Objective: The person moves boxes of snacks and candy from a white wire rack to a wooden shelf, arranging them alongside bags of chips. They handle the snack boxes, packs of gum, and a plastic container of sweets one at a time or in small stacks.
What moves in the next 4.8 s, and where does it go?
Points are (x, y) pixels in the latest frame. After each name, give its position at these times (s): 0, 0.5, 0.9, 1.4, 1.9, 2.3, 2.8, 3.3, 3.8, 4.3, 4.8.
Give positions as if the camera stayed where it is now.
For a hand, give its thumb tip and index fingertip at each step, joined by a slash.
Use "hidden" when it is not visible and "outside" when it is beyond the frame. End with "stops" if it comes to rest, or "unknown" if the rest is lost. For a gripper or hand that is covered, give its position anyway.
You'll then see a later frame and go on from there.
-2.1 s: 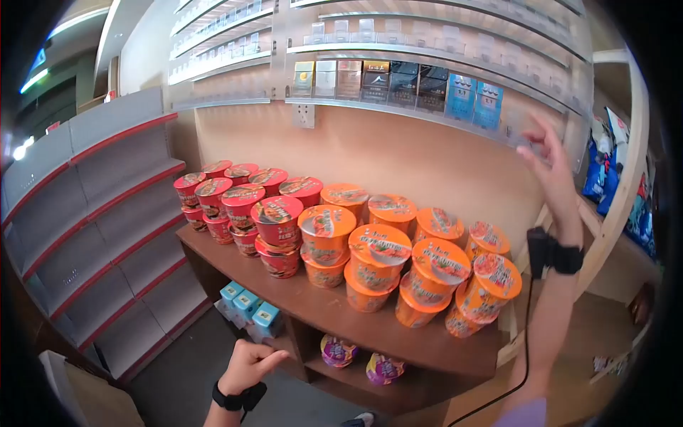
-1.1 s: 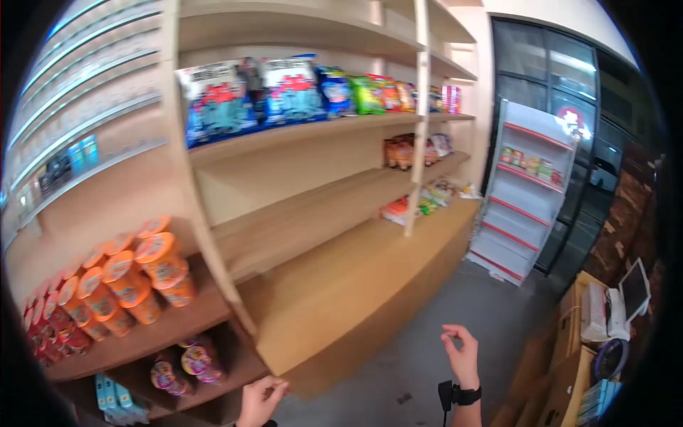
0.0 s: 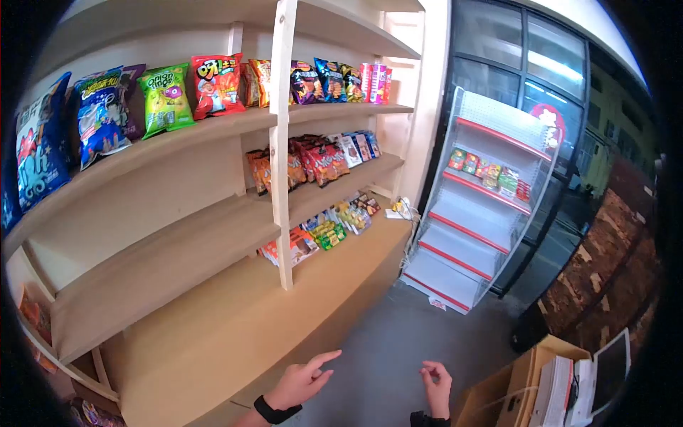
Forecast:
left hand: (329, 372)/(334, 358) (292, 313)/(285, 294) (219, 357)/(227, 373) (161, 324)/(171, 338) (160, 318)/(156, 303) (157, 320)/(137, 296) (157, 319)/(134, 289) (156, 332)/(140, 306) (155, 329)/(142, 305) (167, 307)/(153, 286) (242, 277)/(223, 254)
right hand: (424, 370)/(425, 365) (349, 262)/(348, 262) (251, 275)/(247, 271) (264, 277)/(264, 275) (274, 274)/(282, 260) (224, 289)/(233, 253) (218, 284)/(211, 257) (219, 281)/(212, 258) (220, 283)/(213, 259) (295, 272)/(291, 259) (339, 228)/(336, 222)

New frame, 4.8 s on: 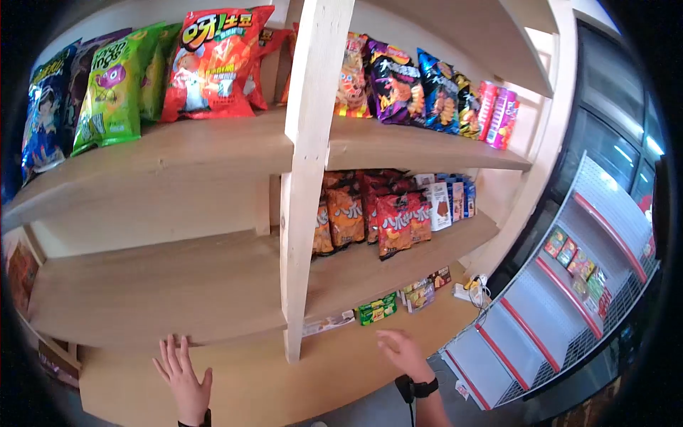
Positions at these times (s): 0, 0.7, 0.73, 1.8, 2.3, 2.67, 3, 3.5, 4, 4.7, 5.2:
left hand: (205, 374)/(183, 342) (195, 370)/(183, 338) (195, 370)/(184, 338) (201, 367)/(185, 338) (202, 366)/(184, 337) (201, 366)/(184, 336) (199, 367)/(184, 333) (184, 358)/(178, 327) (181, 357)/(174, 329) (269, 399)/(258, 373) (427, 375)/(421, 364)
right hand: (380, 346)/(379, 333) (342, 287)/(336, 271) (339, 285)/(334, 266) (305, 217)/(301, 195) (290, 229)/(293, 193) (295, 243)/(290, 206) (294, 240)/(298, 205) (400, 325)/(413, 298) (368, 409)/(377, 387) (517, 396)/(519, 388) (546, 343)/(544, 336)

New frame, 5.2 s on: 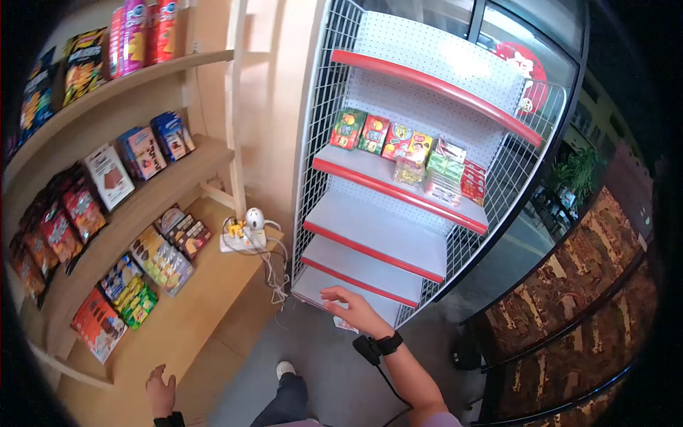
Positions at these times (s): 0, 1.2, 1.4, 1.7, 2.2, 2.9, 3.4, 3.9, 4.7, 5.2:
stack of green snack boxes: (347, 129) (347, 129) (347, 129) (349, 128) (349, 132) (352, 120) (340, 144) (251, 387) hidden hidden
left hand: (172, 380)/(162, 367) (343, 163)/(342, 145) (347, 145)/(342, 122) (350, 140)/(334, 118) (351, 142)/(342, 127) (357, 131)/(341, 115) (348, 177)/(312, 136) (282, 401)/(206, 401) unknown
right hand: (327, 303)/(324, 290) (394, 131)/(389, 125) (375, 113)/(372, 107) (360, 106)/(361, 104) (350, 116)/(357, 112) (353, 111)/(350, 98) (345, 140)/(324, 117) (239, 389)/(194, 380) unknown

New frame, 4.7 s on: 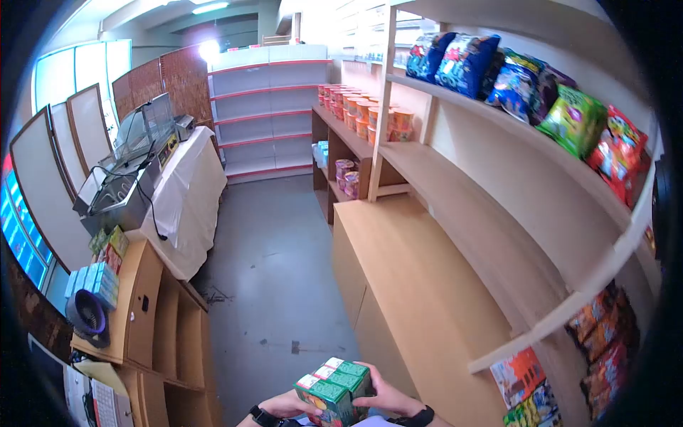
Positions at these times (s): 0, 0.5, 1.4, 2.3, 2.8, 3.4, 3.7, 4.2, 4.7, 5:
stack of green snack boxes: (333, 393) (308, 244) (417, 138) (423, 144) (422, 140) (422, 139) (421, 135) (420, 137) (423, 142) (424, 141)
left hand: (319, 408)/(332, 389) (291, 236)/(306, 241) (412, 119)/(421, 128) (424, 141)/(423, 136) (426, 136)/(429, 135) (419, 139)/(419, 135) (411, 149)/(418, 125) (401, 155)/(415, 137) (391, 157)/(402, 145) (391, 157)/(401, 148)
right hand: (351, 401)/(355, 364) (315, 240)/(331, 235) (430, 130)/(439, 137) (410, 141)/(430, 152) (407, 139)/(417, 142) (409, 142)/(430, 141) (410, 142)/(426, 138) (409, 144)/(425, 144) (408, 146)/(432, 150) (407, 156)/(430, 153)

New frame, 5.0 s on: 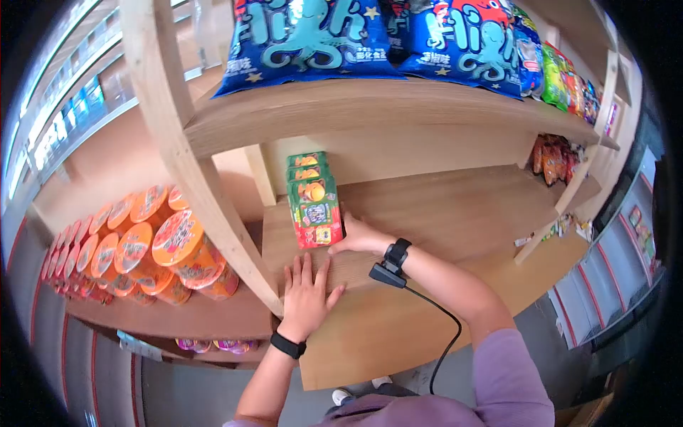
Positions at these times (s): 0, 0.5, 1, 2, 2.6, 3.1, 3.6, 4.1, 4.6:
left hand: (342, 288)/(325, 256) (334, 288)/(326, 262) (511, 324)/(514, 306) (627, 302)/(629, 302) (637, 255)/(638, 252) (641, 219)/(642, 208) (637, 216)/(632, 205) (636, 216)/(634, 207) (640, 215)/(639, 201)
right hand: (328, 252)/(334, 208) (419, 299)/(416, 270) (576, 331)/(577, 323) (625, 327)/(625, 325) (646, 266)/(646, 263) (645, 225)/(646, 217) (642, 224)/(645, 217) (642, 227)/(644, 216) (646, 222)/(649, 211)

